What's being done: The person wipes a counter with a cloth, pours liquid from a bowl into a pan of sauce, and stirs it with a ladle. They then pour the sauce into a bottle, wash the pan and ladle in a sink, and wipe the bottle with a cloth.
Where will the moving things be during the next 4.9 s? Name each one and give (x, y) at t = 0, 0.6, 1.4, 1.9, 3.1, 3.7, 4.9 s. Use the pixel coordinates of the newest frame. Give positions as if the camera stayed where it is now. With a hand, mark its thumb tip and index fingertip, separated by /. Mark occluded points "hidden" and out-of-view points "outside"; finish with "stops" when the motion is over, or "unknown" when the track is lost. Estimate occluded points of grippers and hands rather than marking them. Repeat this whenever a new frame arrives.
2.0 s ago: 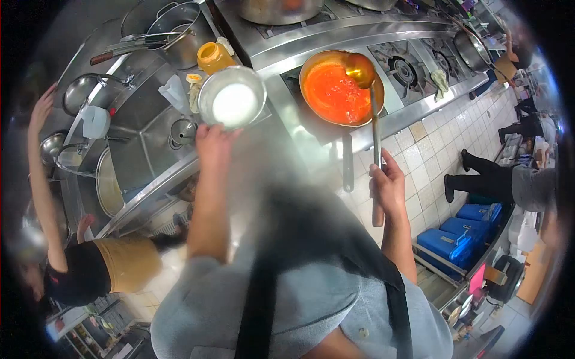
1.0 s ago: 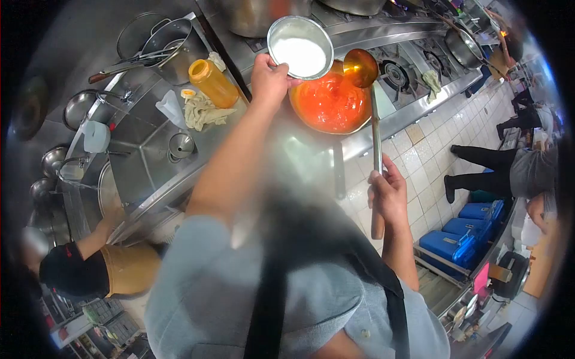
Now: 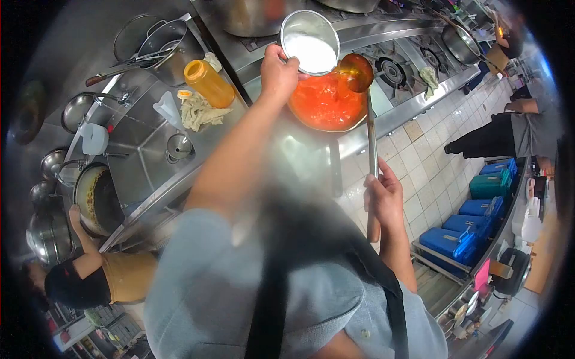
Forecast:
small steel bowl of white liquid: (310, 42) (308, 42) (314, 42) (307, 43) (221, 125) (217, 126) (217, 126)
long metal ladle with wooden handle: (372, 139) (348, 149) (347, 145) (367, 149) (390, 148) (389, 135) (382, 146)
left hand: (295, 57)/(285, 54) (293, 56)/(283, 53) (299, 56)/(288, 52) (292, 59)/(284, 54) (212, 146)/(209, 143) stops
right hand: (369, 174)/(375, 158) (371, 176)/(362, 168) (360, 172)/(356, 161) (375, 181)/(371, 169) (381, 189)/(384, 168) (375, 191)/(386, 166) (513, 323)/(512, 300)

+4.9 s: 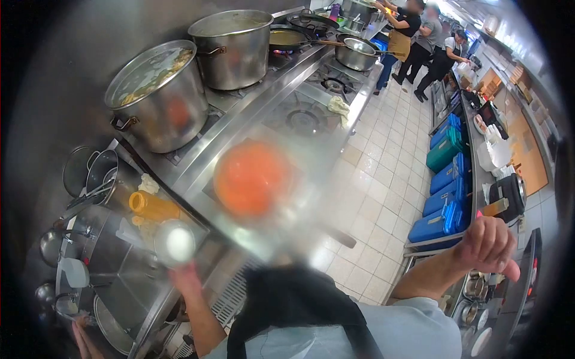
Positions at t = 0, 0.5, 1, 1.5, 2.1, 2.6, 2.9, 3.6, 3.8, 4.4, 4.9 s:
small steel bowl of white liquid: (175, 242) (175, 243) (175, 243) (175, 240) (183, 189) (204, 170) (211, 162) (219, 157) (220, 156) (221, 156) (213, 158)
long metal ladle with wooden handle: (301, 215) (301, 215) (283, 214) (291, 219) (280, 218) (293, 220) (294, 205) (295, 215) (297, 203) (286, 228) (290, 201)
left hand: (179, 262)/(174, 257) (179, 262)/(174, 259) (179, 263)/(174, 257) (177, 259)/(172, 260) (179, 206)/(174, 209) (199, 182)/(190, 183) (206, 175)/(196, 174) (212, 166)/(205, 167) (212, 165)/(206, 166) (213, 167)/(207, 167) (208, 171)/(201, 171)
right hand: (517, 265)/(497, 256) (399, 215)/(377, 211) (313, 216)/(301, 221) (315, 247)/(313, 229) (297, 234)/(295, 220) (317, 241)/(311, 228) (307, 231)/(309, 213) (313, 240)/(312, 224) (310, 234)/(313, 213) (311, 239)/(302, 233) (306, 233)/(308, 211)

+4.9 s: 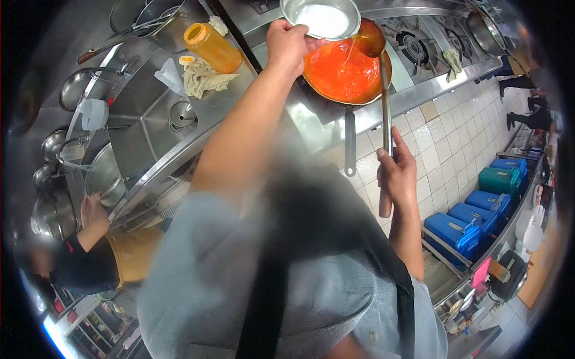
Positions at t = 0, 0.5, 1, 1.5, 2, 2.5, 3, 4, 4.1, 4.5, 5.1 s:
small steel bowl of white liquid: (321, 15) (250, 69) (221, 92) stops
long metal ladle with wooden handle: (386, 108) (371, 125) (401, 126) (369, 132) (408, 105) (389, 117) (363, 132) (367, 127) (365, 126) (380, 131) (389, 122)
left hand: (307, 25)/(297, 23) (234, 91)/(229, 85) (212, 116)/(210, 112) (213, 114)/(210, 112) (214, 115)/(211, 111) (214, 115)/(210, 112) (211, 114)/(210, 109) (215, 114)/(211, 111) (214, 114)/(211, 110) (214, 114)/(212, 111) (207, 115)/(209, 109)
right hand: (381, 150)/(392, 130) (392, 165)/(385, 151) (391, 161)/(404, 140) (381, 163)/(378, 145) (395, 174)/(414, 145) (383, 155)/(395, 135) (370, 157)/(365, 140) (372, 160)/(384, 137) (366, 162)/(369, 141) (385, 180)/(390, 155) (385, 173)/(399, 144)

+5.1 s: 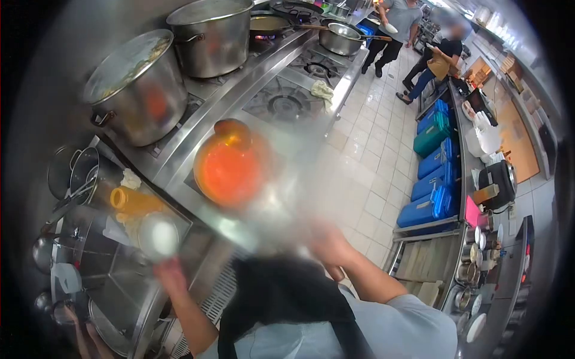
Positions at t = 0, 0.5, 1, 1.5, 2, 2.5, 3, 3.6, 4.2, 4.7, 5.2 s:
small steel bowl of white liquid: (159, 236) (158, 236) (159, 236) (159, 236) (160, 236) (161, 218) (173, 204) (191, 185) (165, 236) (160, 237) (160, 235)
long metal ladle with wooden handle: (280, 197) (271, 216) (294, 200) (285, 197) (257, 204) (294, 205) (272, 207) (287, 207) (261, 206) (275, 212) (280, 194)
left hand: (159, 258)/(158, 253) (163, 256)/(158, 252) (163, 257)/(158, 253) (164, 258)/(158, 254) (165, 256)/(160, 255) (161, 239)/(157, 239) (163, 189)/(159, 186) (169, 184)/(166, 184) (166, 254)/(162, 256) stops
right hand: (301, 236)/(299, 207) (288, 233)/(282, 219) (308, 238)/(308, 210) (302, 234)/(301, 207) (281, 224)/(275, 213) (309, 235)/(306, 214) (280, 227)/(281, 207) (305, 238)/(302, 217) (274, 222)/(271, 206) (300, 233)/(292, 219) (292, 228)/(295, 205)

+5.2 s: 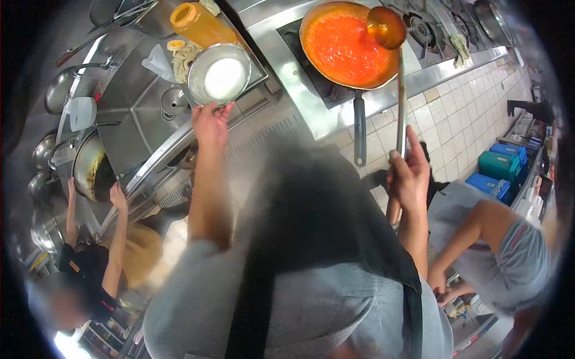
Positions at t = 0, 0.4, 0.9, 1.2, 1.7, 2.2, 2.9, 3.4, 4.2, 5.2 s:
small steel bowl of white liquid: (219, 75) (220, 75) (219, 75) (220, 75) (220, 75) (223, 73) outside outside outside (278, 19)
long metal ladle with wooden handle: (402, 108) (385, 115) (426, 106) (407, 100) (376, 116) (415, 117) (384, 124) (402, 104) (403, 116) (409, 108)
left hand: (214, 98)/(209, 97) (214, 98)/(209, 97) (215, 99)/(209, 94) (215, 98)/(209, 99) (215, 98)/(208, 99) (217, 97)/(210, 91) (264, 14)/(251, 14) outside outside (261, 42)/(253, 40)
right hand: (393, 151)/(406, 129) (395, 156)/(391, 132) (411, 169)/(425, 140) (398, 151)/(411, 127) (400, 143)/(385, 126) (408, 165)/(416, 140) (405, 154)/(392, 137) (396, 146)/(406, 123) (400, 160)/(407, 136) (404, 154)/(412, 128)

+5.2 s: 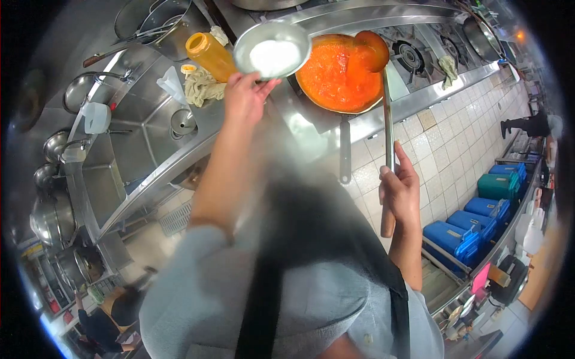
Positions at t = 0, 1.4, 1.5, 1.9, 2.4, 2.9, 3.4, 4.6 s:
small steel bowl of white liquid: (272, 51) (241, 227) (258, 240) (312, 308) (401, 336) (474, 295) (485, 276) hidden
long metal ladle with wooden handle: (388, 126) (379, 111) (380, 117) (377, 123) (378, 127) (378, 131) (379, 134) (399, 100)
left hand: (257, 71)/(252, 69) (252, 246)/(252, 250) (272, 257)/(272, 261) (329, 309)/(329, 311) (413, 326)/(413, 326) (481, 282)/(481, 284) (489, 268)/(485, 268) (366, 241)/(364, 243)
right hand: (383, 167)/(393, 145) (404, 146)/(397, 123) (406, 146)/(397, 128) (389, 135)/(382, 135) (350, 173)/(352, 171) (357, 170)/(360, 167) (413, 176)/(413, 174) (426, 124)/(417, 119)

